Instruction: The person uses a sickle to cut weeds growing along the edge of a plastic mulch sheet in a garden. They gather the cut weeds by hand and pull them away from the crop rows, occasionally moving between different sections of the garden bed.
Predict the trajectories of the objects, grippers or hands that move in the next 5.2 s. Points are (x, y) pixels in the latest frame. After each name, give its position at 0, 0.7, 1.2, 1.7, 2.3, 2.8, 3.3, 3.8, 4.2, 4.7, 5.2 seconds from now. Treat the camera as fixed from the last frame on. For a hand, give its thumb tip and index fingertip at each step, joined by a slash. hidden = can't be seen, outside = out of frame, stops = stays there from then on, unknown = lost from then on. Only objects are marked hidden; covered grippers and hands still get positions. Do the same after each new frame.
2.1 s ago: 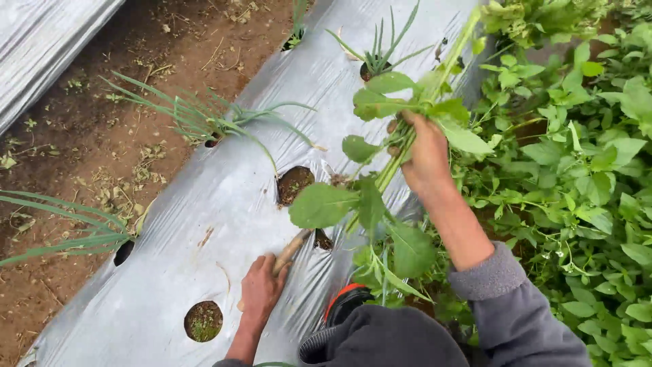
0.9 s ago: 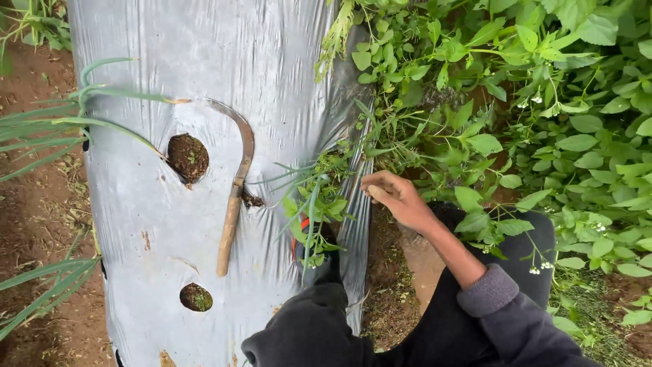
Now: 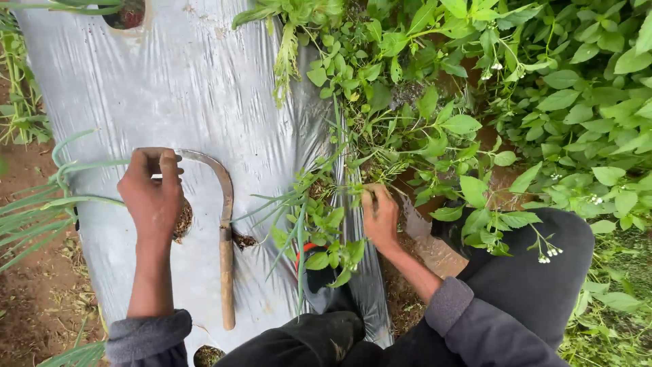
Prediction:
bunch of leafy weeds with roots: (328, 236) (328, 236) (328, 236) (328, 236) (328, 236) (328, 236) (328, 236) (328, 236) (328, 236) (319, 247) (307, 232)
left hand: (173, 159)/(178, 166) (267, 167)/(267, 166) (269, 170)/(269, 170) (271, 172)/(272, 172) (270, 173)/(271, 174) stops
right hand: (370, 190)/(362, 187) (339, 197)/(335, 189) (352, 204)/(339, 197) (346, 216)/(343, 197) (353, 188)/(359, 197) (326, 169)/(328, 167) (341, 179)/(348, 174) (320, 178)/(332, 161) (323, 170)/(321, 159) (313, 213)/(315, 197) (333, 204)/(318, 211)

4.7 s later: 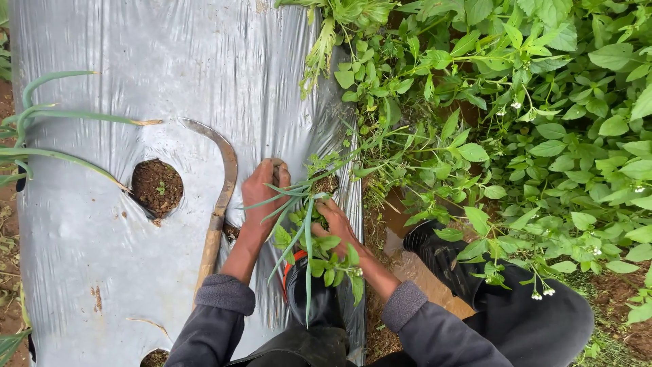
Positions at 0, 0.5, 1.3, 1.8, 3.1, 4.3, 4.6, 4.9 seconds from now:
bunch of leafy weeds with roots: (331, 253) (324, 236) (318, 237) (333, 243) (317, 203) (405, 153) (404, 149) (416, 168)
left hand: (282, 167)/(282, 169) (278, 166)/(281, 168) (280, 165)/(282, 167) (281, 167)/(283, 168) (279, 164)/(279, 169) (264, 170)/(269, 169) (235, 223)/(214, 219) (224, 252)/(208, 256)
right hand: (313, 219)/(315, 203) (339, 212)/(319, 218) (321, 217)/(335, 226) (334, 233)/(339, 261) (306, 203)/(314, 211) (367, 174)/(364, 133) (389, 154)/(384, 125) (393, 180)/(382, 169)

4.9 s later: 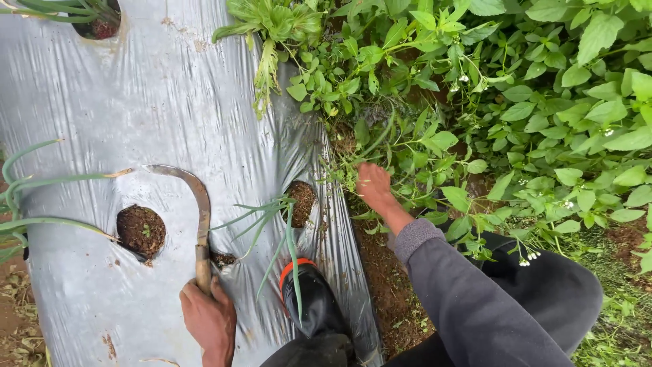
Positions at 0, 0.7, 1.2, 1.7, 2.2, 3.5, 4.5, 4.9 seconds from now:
sickle with wooden handle: (203, 250) (335, 230) (329, 220) (312, 212) (336, 194) (349, 151) (314, 197) (322, 179)
bunch of leafy weeds with roots: (372, 163) (439, 196) (426, 194) (452, 183) (454, 177) (458, 166) (417, 199) (396, 231)
left hand: (215, 280)/(201, 286) (318, 265)/(311, 255) (324, 223)/(315, 224) (309, 217)/(301, 209) (341, 200)/(328, 199) (347, 171)/(316, 172) (315, 205)/(313, 192) (324, 184)/(312, 186)
right hand: (373, 177)/(360, 168) (459, 234)/(440, 220) (429, 220)/(434, 217) (475, 200)/(462, 200) (450, 203)/(443, 198) (473, 206)/(470, 174) (398, 188)/(403, 166) (370, 223)/(382, 225)

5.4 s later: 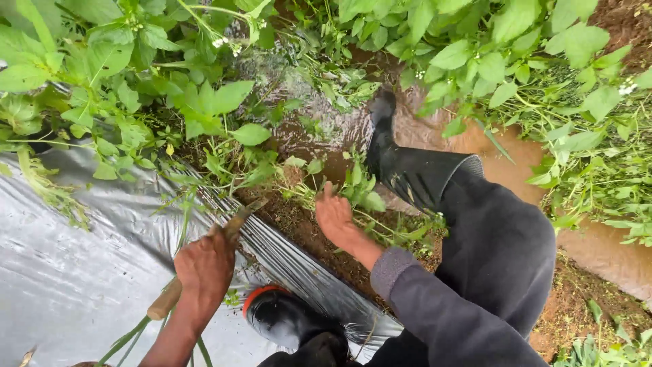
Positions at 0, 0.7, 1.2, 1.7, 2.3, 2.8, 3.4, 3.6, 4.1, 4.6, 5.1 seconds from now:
sickle with wooden handle: (236, 221) (221, 246) (225, 253) (205, 213) (189, 214) (56, 264) (210, 157) (210, 168) (209, 154) (202, 220) (216, 208)
bunch of leafy weeds with roots: (341, 199) (329, 221) (350, 126) (331, 110) (319, 131) (326, 152) (312, 166) (271, 151) (284, 141) (279, 182) (291, 181)
left hand: (232, 243)/(214, 244) (208, 265)/(190, 268) (207, 288)/(196, 310) (197, 226)/(190, 219) (181, 230)/(157, 230) (73, 293)/(90, 324) (230, 194)/(226, 194) (228, 202)/(225, 200) (219, 178)/(221, 187) (218, 247)/(220, 267) (223, 236)/(224, 256)
right hand: (322, 209)/(320, 202) (329, 230)/(327, 239) (375, 152)/(378, 164) (345, 140)/(350, 137) (341, 144)/(345, 141) (350, 154)/(344, 164) (300, 170)/(275, 166) (242, 161)/(215, 160) (270, 137)/(273, 129) (277, 182)/(277, 175) (291, 183)/(294, 177)

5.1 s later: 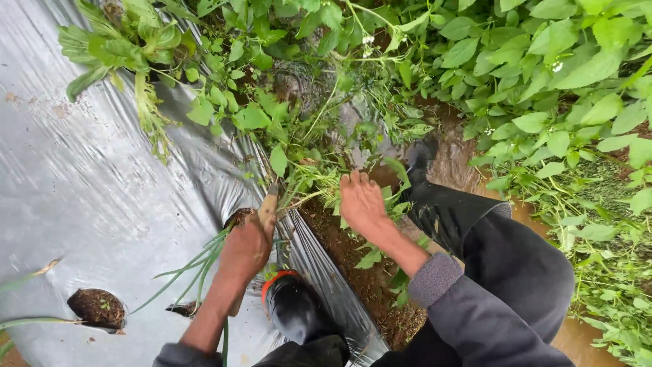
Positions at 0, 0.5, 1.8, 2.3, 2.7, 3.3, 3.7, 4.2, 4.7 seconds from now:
sickle with wooden handle: (273, 191) (291, 211) (256, 157) (258, 159) (250, 165) (235, 177) (244, 199) (255, 147) (261, 206)
bunch of leafy weeds with roots: (344, 189) (372, 210) (398, 162) (357, 167) (331, 167) (336, 173) (359, 191) (370, 194) (319, 176)
left hand: (273, 217)/(264, 238) (285, 238)/(271, 244) (256, 190)/(249, 200) (248, 200)/(241, 206) (242, 197)/(241, 201) (234, 208)/(244, 225) (239, 233)/(250, 251) (256, 175)/(259, 191) (256, 235)/(258, 260)
right hand: (346, 190)/(346, 187) (389, 219)/(381, 206) (416, 177)/(413, 165) (360, 168)/(345, 168) (326, 157)/(315, 158) (335, 175)/(326, 176) (364, 190)/(361, 195) (382, 192)/(375, 181) (302, 160)/(299, 158)

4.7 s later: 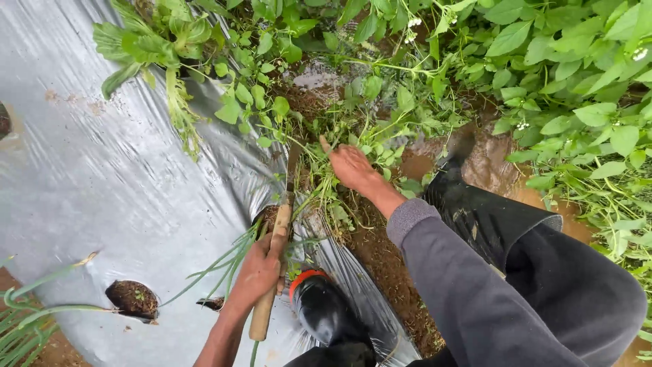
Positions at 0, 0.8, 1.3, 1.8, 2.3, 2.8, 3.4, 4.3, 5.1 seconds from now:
sickle with wooden handle: (287, 199) (269, 195) (260, 214) (225, 277) (278, 178) (263, 211) (293, 207) (313, 209) (260, 118)
bunch of leafy weeds with roots: (346, 168) (426, 170) (403, 129) (313, 159) (334, 134) (367, 150) (414, 144) (449, 96) (461, 98)
left hand: (282, 228)/(284, 254) (254, 230)/(241, 238) (216, 249)/(208, 241) (173, 309)/(171, 286) (242, 206)/(241, 208) (219, 262)/(218, 233) (274, 224)/(263, 220) (287, 191)/(288, 185) (238, 136)/(215, 133)
right hand: (330, 151)/(325, 148) (434, 170)/(439, 176) (389, 144)/(424, 136) (299, 180)/(320, 175) (339, 151)/(349, 150) (381, 166)/(388, 160) (429, 172)/(446, 157) (467, 161)/(487, 144) (479, 154)/(499, 139)

